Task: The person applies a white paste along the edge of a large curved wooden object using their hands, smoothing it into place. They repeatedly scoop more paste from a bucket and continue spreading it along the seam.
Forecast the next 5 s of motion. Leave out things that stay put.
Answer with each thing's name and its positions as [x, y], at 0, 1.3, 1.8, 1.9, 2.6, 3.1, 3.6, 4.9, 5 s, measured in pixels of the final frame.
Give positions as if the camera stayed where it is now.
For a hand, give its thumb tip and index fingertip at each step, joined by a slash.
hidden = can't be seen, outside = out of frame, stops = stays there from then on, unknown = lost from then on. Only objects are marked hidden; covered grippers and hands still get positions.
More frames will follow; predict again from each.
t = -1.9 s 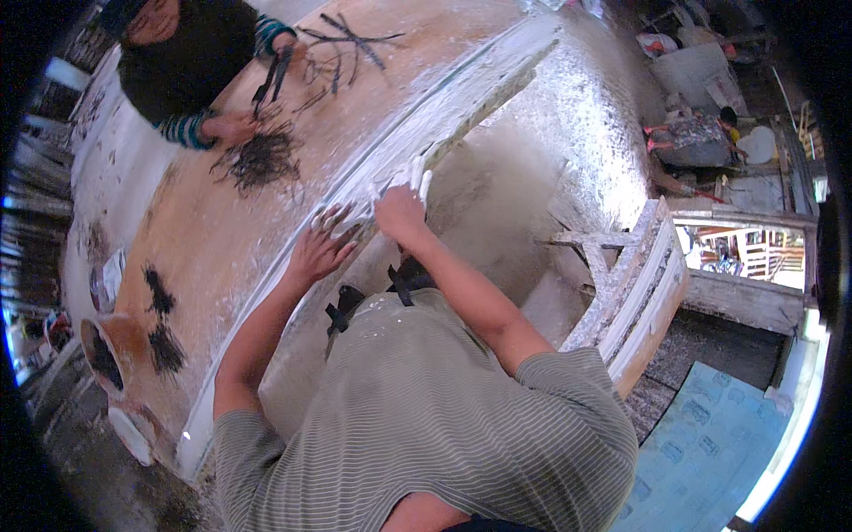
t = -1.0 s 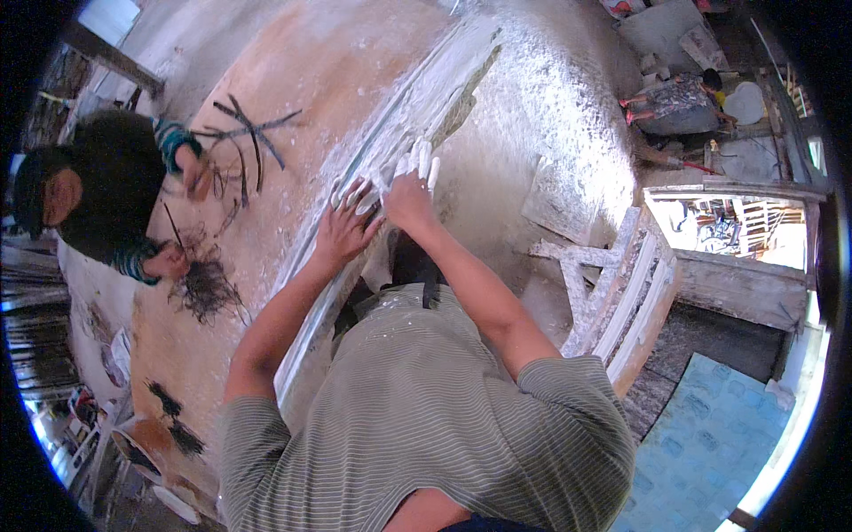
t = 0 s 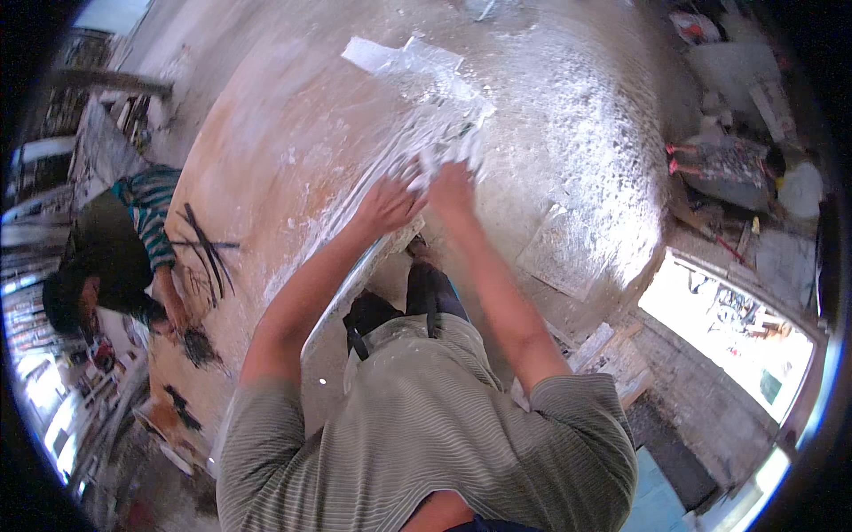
left hand: [428, 200]/[420, 188] [288, 372]/[276, 356] [307, 340]/[295, 334] [315, 327]/[302, 324] [388, 229]/[373, 225] [391, 257]/[387, 222] [357, 300]/[354, 270] [322, 315]/[311, 303] [326, 311]/[313, 302]
right hand: [429, 182]/[442, 174] [348, 264]/[362, 249] [329, 261]/[342, 247] [358, 225]/[373, 212] [407, 162]/[423, 152] [409, 161]/[427, 147] [385, 222]/[399, 201] [382, 183]/[401, 170] [412, 144]/[430, 137]

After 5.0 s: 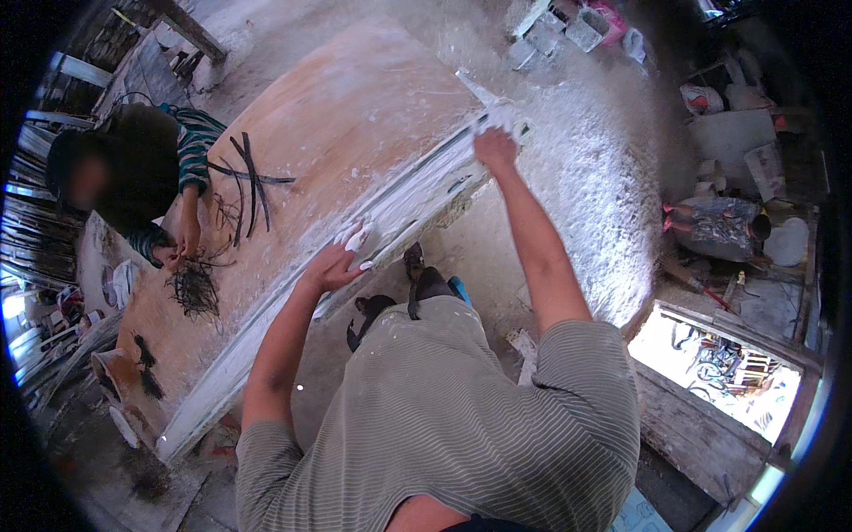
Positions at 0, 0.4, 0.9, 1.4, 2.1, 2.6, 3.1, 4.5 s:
left hand: [362, 270]/[346, 263] [376, 263]/[360, 258] [368, 281]/[365, 257] [279, 369]/[278, 346] [297, 331]/[302, 315] [429, 213]/[421, 204] [457, 189]/[460, 165] [294, 356]/[294, 350]
right hand: [474, 137]/[486, 137] [470, 144]/[483, 141] [450, 173]/[466, 167] [303, 328]/[316, 310] [325, 292]/[346, 285] [454, 167]/[466, 174] [492, 143]/[504, 144] [314, 308]/[320, 295]

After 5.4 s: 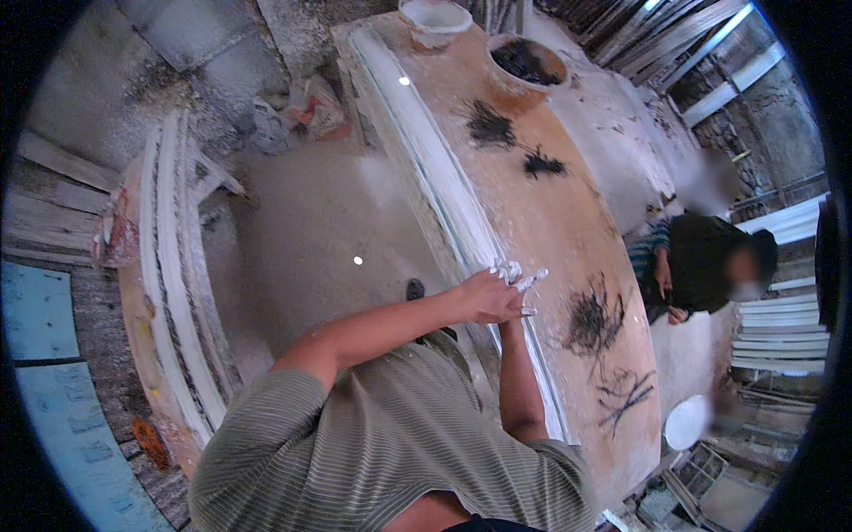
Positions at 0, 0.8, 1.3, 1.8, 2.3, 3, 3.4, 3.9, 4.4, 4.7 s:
left hand: [522, 310]/[509, 290] [283, 104]/[285, 106] [257, 71]/[257, 77] [277, 71]/[282, 78] [252, 107]/[254, 114] [199, 253]/[200, 253] [222, 356]/[232, 355] [292, 438]/[295, 444] [356, 523]/[363, 514] [394, 527]/[400, 520]
right hand: [489, 285]/[495, 282] [431, 86]/[428, 88] [380, 34]/[393, 36] [384, 65]/[388, 62] [397, 76]/[404, 72] [212, 137]/[210, 133] [147, 276]/[142, 282] [197, 398]/[193, 407] [221, 499]/[217, 501] outside

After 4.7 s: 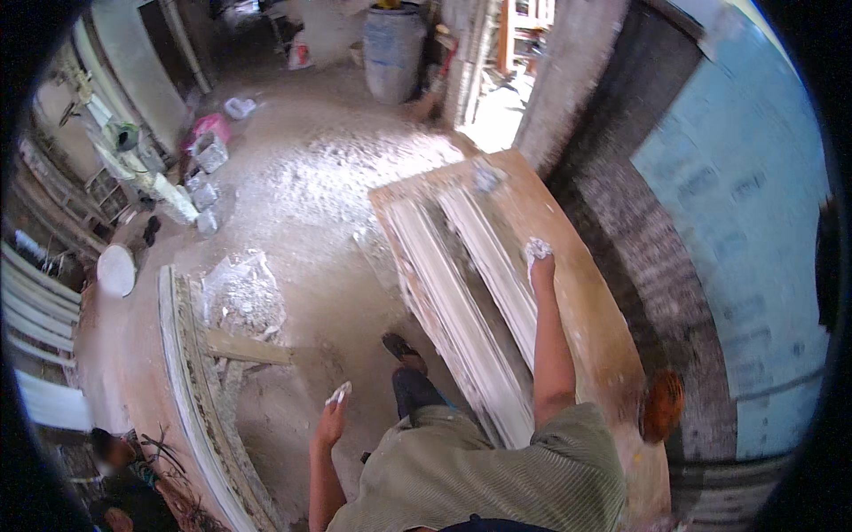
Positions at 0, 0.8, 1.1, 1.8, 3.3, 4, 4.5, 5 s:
flat plaster-coated scraper: [531, 233] [519, 191] [516, 180] [276, 518] hidden outside outside outside
left hand: [345, 398]/[344, 389] [320, 348]/[316, 343] [315, 362]/[310, 356] outside unknown
right hand: [530, 249]/[532, 242] [502, 186]/[503, 182] [524, 195]/[526, 194] [287, 522]/[278, 518] unknown

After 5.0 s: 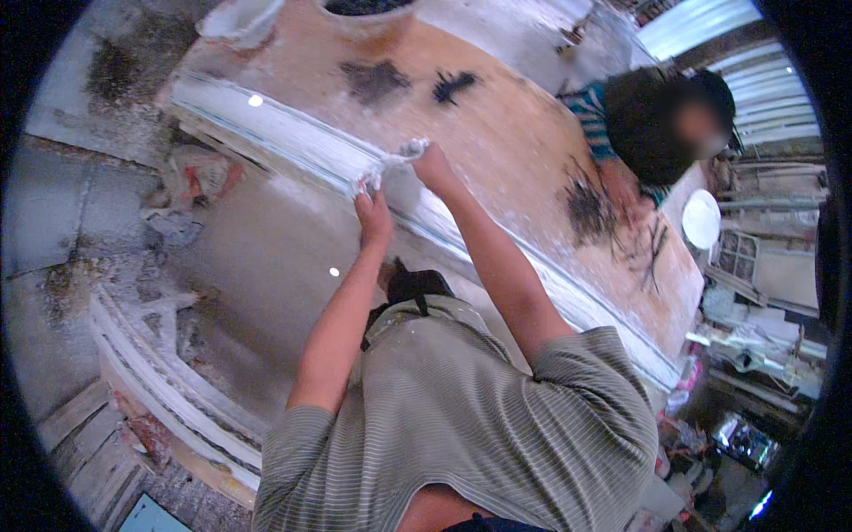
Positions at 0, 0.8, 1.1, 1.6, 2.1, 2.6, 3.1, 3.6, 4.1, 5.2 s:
flat plaster-coated scraper: [395, 176] [580, 298] [612, 323] [648, 350] [663, 364] [667, 367] [660, 373] [675, 363] [679, 370] [583, 315]
left hand: [377, 182]/[372, 176] [574, 306]/[565, 298] [606, 329]/[597, 321] [644, 358]/[639, 350] [657, 373]/[654, 367] [666, 377]/[662, 372] [669, 382]/[667, 375] [684, 377]/[681, 372] [676, 372]/[673, 366] [566, 344]/[559, 321]
right hand: [400, 163]/[406, 160] [580, 288]/[580, 280] [614, 314]/[613, 305] [650, 343]/[650, 337] [666, 361]/[665, 356] [666, 364]/[668, 356] [660, 366]/[655, 363] [653, 361]/[650, 360] [685, 366]/[682, 367] [591, 281]/[585, 286]

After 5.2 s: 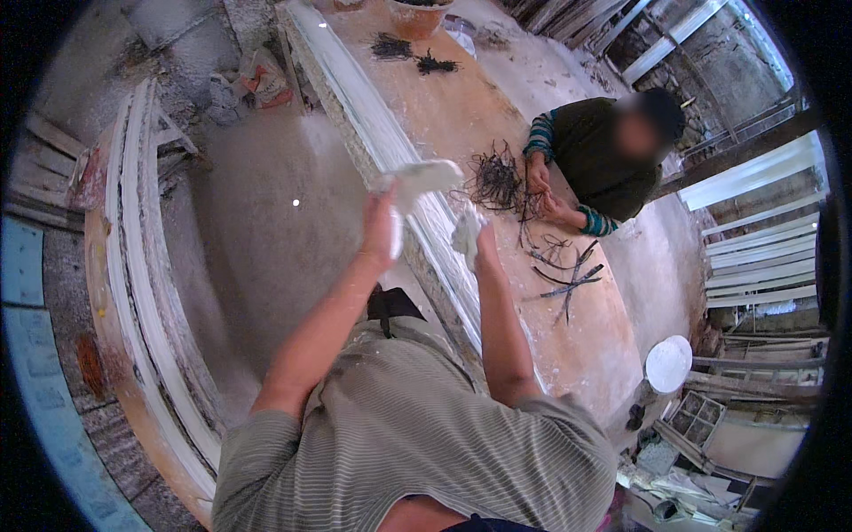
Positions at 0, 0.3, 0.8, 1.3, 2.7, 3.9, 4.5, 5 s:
flat plaster-coated scraper: [423, 180] [303, 147] [267, 123] [265, 112] [268, 27] [357, 23] [360, 7] [359, 9]
left hand: [391, 187]/[400, 179] [283, 161]/[296, 154] [252, 139]/[263, 135] [250, 123]/[263, 122] [254, 36]/[263, 37] [334, 3]/[342, 9] outside outside
right hand: [468, 213]/[461, 218] [426, 142]/[425, 146] [423, 145]/[420, 149] [433, 130]/[437, 125] [329, 42]/[335, 42] [342, 30]/[343, 33] [357, 11]/[362, 14] [345, 9]/[354, 9]

